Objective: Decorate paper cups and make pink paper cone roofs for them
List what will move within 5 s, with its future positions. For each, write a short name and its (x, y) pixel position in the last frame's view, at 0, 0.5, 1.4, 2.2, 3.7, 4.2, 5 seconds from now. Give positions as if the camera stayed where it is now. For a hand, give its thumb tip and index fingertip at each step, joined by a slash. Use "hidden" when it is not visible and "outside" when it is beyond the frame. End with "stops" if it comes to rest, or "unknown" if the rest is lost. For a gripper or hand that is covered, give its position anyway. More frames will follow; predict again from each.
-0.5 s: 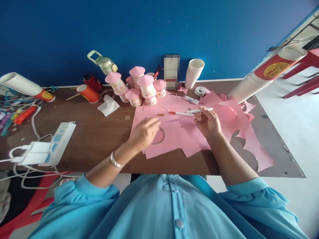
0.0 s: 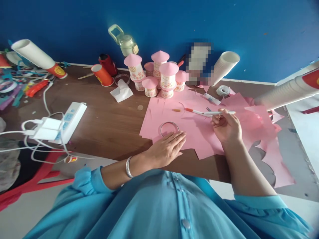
white marker with orange tip: (219, 113) (218, 114) (214, 114) (215, 113) (214, 115) (212, 116) (163, 113)
left hand: (179, 151)/(187, 139) (181, 159)/(183, 134) (173, 142)/(185, 134) (167, 137)/(175, 124) (170, 132)/(176, 130) (179, 154)/(177, 128) (182, 159)/(177, 127)
right hand: (223, 110)/(220, 111) (221, 110)/(218, 112) (219, 111)/(216, 112) (222, 111)/(216, 112) (217, 112)/(214, 113) (214, 113)/(212, 114) (157, 114)/(164, 115)

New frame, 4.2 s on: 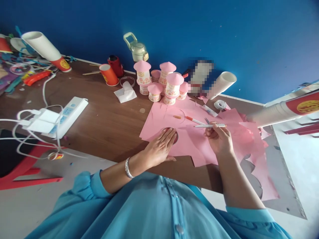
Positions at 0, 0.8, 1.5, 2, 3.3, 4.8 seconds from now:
white marker with orange tip: (210, 126) (165, 118) (173, 116) (184, 121) (181, 154) (182, 144)
left hand: (175, 160)/(176, 135) (177, 166)/(176, 134) (176, 165)/(177, 134) (173, 162)/(177, 134) (175, 158)/(177, 133) (167, 141)/(176, 135)
right hand: (213, 124)/(211, 124) (159, 118)/(165, 120) (167, 115)/(174, 118) (179, 118)/(183, 121) (179, 155)/(176, 151) (185, 150)/(176, 142)

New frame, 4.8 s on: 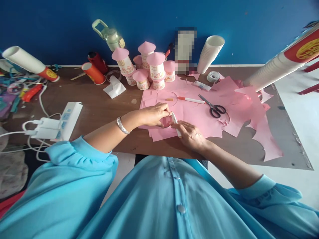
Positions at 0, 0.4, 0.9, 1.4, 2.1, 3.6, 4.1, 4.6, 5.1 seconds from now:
tape roll ring: (165, 119) (165, 119) (165, 119) (165, 119) (165, 119) (165, 119) (165, 119) (163, 117) (151, 106)
white marker with orange tip: (176, 124) (159, 146) (151, 131) (148, 129) (150, 128) (177, 136) (197, 94) stops
left hand: (163, 125)/(171, 118) (162, 127)/(170, 118) (163, 128)/(172, 119) (164, 126)/(171, 119) (163, 128)/(170, 119) (161, 126)/(171, 117) (162, 124)/(171, 118) (159, 128)/(171, 112) (150, 115)/(155, 96)
right hand: (180, 129)/(168, 124) (158, 154)/(157, 146) (147, 138)/(149, 133) (146, 127)/(151, 127) (146, 133)/(150, 133) (181, 139)/(173, 136) (197, 98)/(196, 94) (199, 95)/(201, 95) (202, 93)/(200, 93)

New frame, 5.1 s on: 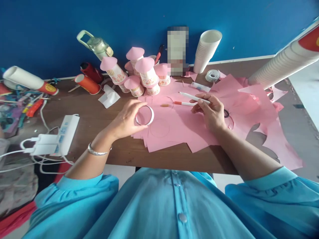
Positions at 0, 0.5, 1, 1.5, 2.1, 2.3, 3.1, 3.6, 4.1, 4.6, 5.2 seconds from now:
tape roll ring: (145, 116) (124, 113) (124, 113) (118, 110) stops
white marker with orange tip: (194, 98) (187, 97) (190, 95) (212, 86) (194, 101) (193, 102) (194, 109) (199, 93) (211, 87) stops
orange marker cap: (165, 105) (165, 105) (165, 105) (165, 105) (165, 105) (167, 103) (174, 108) (189, 91) (190, 86) stops
white marker with red cap: (185, 104) (185, 104) (185, 104) (185, 104) (185, 104) (185, 104) (185, 104) (185, 104) (188, 104) (203, 91) (219, 94)
left hand: (145, 125)/(148, 105) (128, 118)/(125, 105) (128, 121)/(123, 105) (124, 115)/(120, 101) (164, 106)/(166, 105) (167, 104)/(167, 104) (176, 110)/(176, 108) (146, 122)/(145, 117) (151, 134)/(149, 125) (151, 134)/(149, 124) (156, 127)/(151, 117)
right hand: (198, 100)/(197, 98) (196, 102)/(195, 98) (195, 103)/(195, 98) (200, 98)/(200, 96) (193, 104)/(190, 105) (192, 105)/(187, 106) (186, 110)/(184, 112) (203, 93)/(199, 90) (202, 104)/(197, 103) (210, 95)/(208, 95) (220, 121)/(218, 118)

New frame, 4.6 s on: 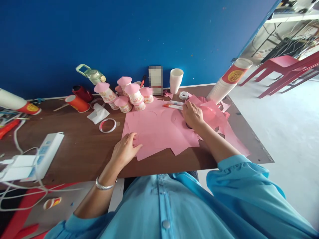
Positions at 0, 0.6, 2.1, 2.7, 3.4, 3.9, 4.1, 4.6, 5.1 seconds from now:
black-handled scissors: (187, 123) (190, 123) (184, 137) (163, 143) (165, 143) stops
pink paper sheet with round cutouts: (154, 131) (154, 129) (149, 110) (155, 120) (155, 120) (157, 120) (157, 120) (158, 121) (159, 122)
left hand: (139, 145)/(138, 136) (144, 138)/(139, 129) (139, 116)/(142, 108) (144, 124)/(146, 126) (148, 127)/(150, 129) (149, 128)/(148, 132) (149, 128)/(147, 134) (147, 129)/(145, 134) (145, 130)/(143, 134)
right hand: (184, 109)/(183, 109) (193, 128)/(193, 126) (185, 151)/(181, 134) (163, 151)/(160, 146) (164, 147)/(163, 151) (165, 148)/(163, 150) (165, 148)/(163, 151) (164, 150)/(162, 152) (165, 150)/(164, 154)

